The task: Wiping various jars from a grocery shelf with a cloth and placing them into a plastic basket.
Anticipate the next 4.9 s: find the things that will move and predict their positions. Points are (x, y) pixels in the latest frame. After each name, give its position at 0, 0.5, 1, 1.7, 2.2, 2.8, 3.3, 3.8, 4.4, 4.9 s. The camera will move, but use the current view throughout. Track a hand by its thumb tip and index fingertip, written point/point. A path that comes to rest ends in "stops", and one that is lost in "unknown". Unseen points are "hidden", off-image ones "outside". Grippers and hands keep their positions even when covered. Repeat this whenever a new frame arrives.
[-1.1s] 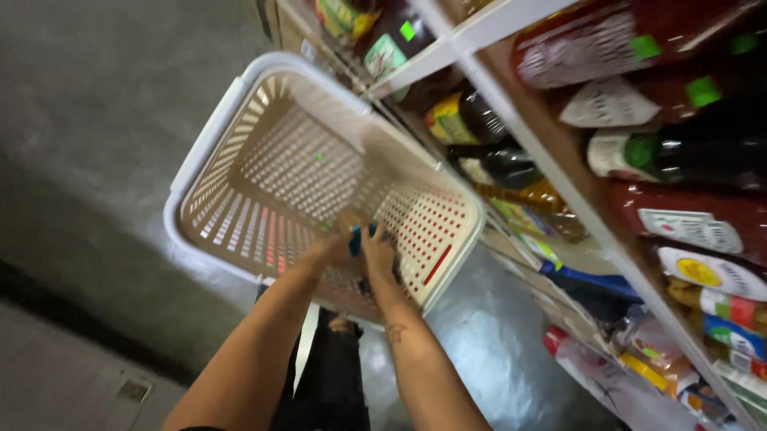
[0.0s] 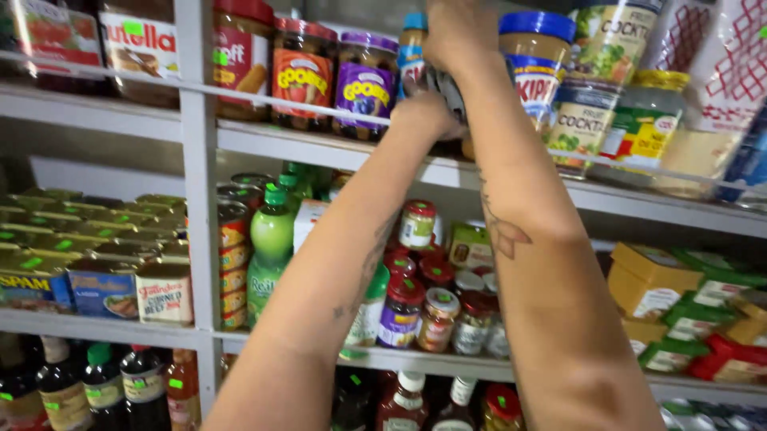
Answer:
peanut butter jar with teal lid: (415, 43) (419, 55) (426, 33) (435, 30) (590, 45) (285, 414) outside outside outside outside
gray cloth: (443, 96) (455, 112) (472, 103) (468, 125) (550, 209) outside outside outside outside outside
left hand: (455, 122)/(425, 87) (450, 131)/(405, 79) (434, 92)/(403, 68) (418, 88)/(394, 28) (504, 83)/outside outside/(292, 378) outside outside outside outside
right hand: (433, 35)/(432, 11) (441, 63)/(439, 33) (419, 71)/outside (430, 80)/outside (534, 119)/(671, 23) outside/(334, 374) outside outside outside outside

